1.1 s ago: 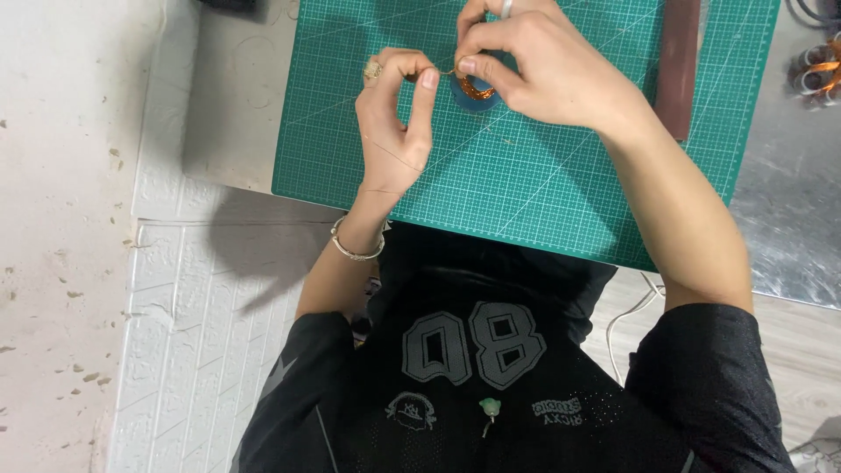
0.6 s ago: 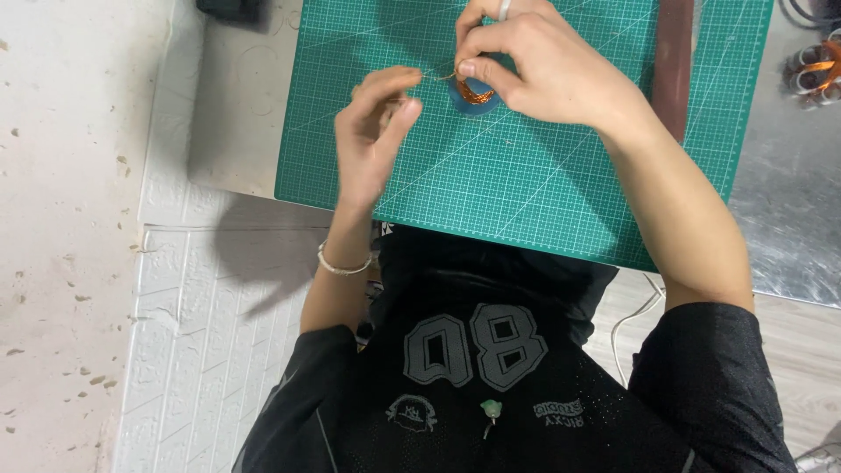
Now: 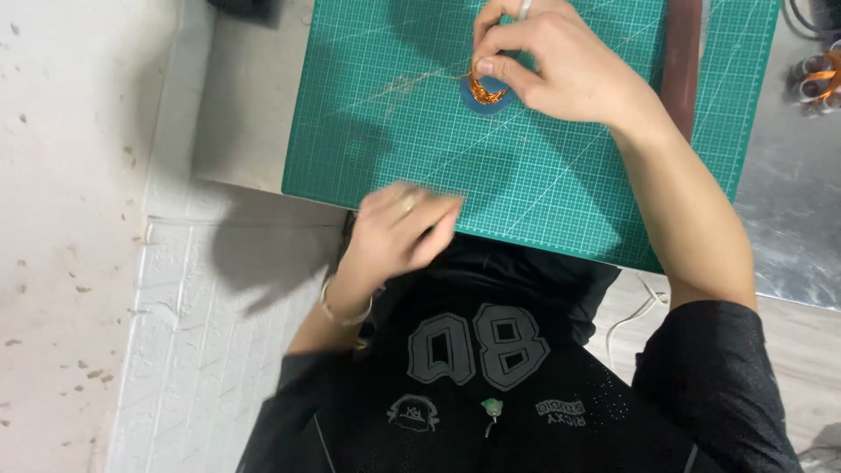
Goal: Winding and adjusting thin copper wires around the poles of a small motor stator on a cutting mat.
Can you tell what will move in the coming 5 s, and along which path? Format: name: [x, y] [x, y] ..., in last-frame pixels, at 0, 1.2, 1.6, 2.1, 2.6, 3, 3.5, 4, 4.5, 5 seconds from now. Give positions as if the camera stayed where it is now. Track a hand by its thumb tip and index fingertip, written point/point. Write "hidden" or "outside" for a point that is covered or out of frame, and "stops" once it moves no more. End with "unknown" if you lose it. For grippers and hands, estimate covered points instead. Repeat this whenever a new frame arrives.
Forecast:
thin copper wire strands: [431, 76] [463, 74] [463, 72] [463, 79] [454, 77] [457, 77] [454, 76] [464, 76] stops
left hand: [455, 203]/[455, 204] [468, 80]/[455, 72] [449, 71]/[448, 82] [449, 79]/[462, 102] [439, 93]/[440, 88] [457, 79]/[451, 101] [441, 89]/[442, 87] [449, 75]/[458, 71] [465, 83]/[461, 77] [443, 73]/[459, 80]

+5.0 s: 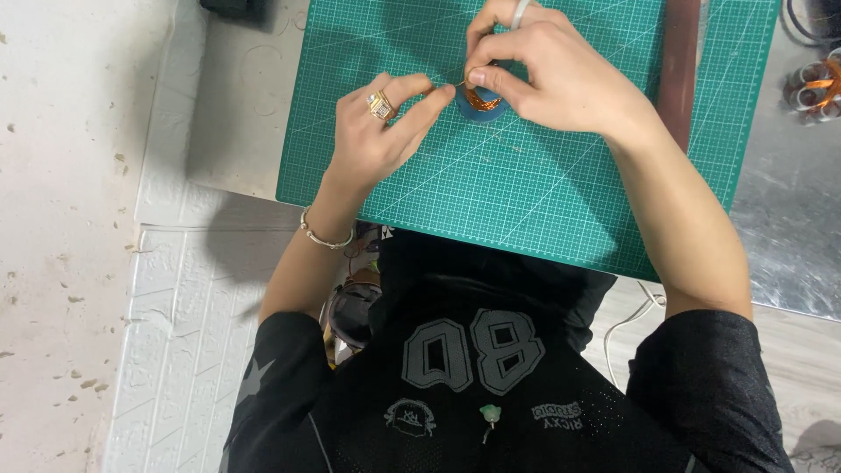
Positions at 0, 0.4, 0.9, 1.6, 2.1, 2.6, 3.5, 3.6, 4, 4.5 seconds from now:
left hand: [433, 83]/[449, 91] [458, 96]/[443, 93] [449, 95]/[445, 88] [439, 106]/[432, 100] [437, 86]/[447, 88] [430, 80]/[444, 114] [425, 108]/[418, 78] [437, 98]/[431, 81] [442, 86]/[445, 89] [443, 91]/[446, 100]

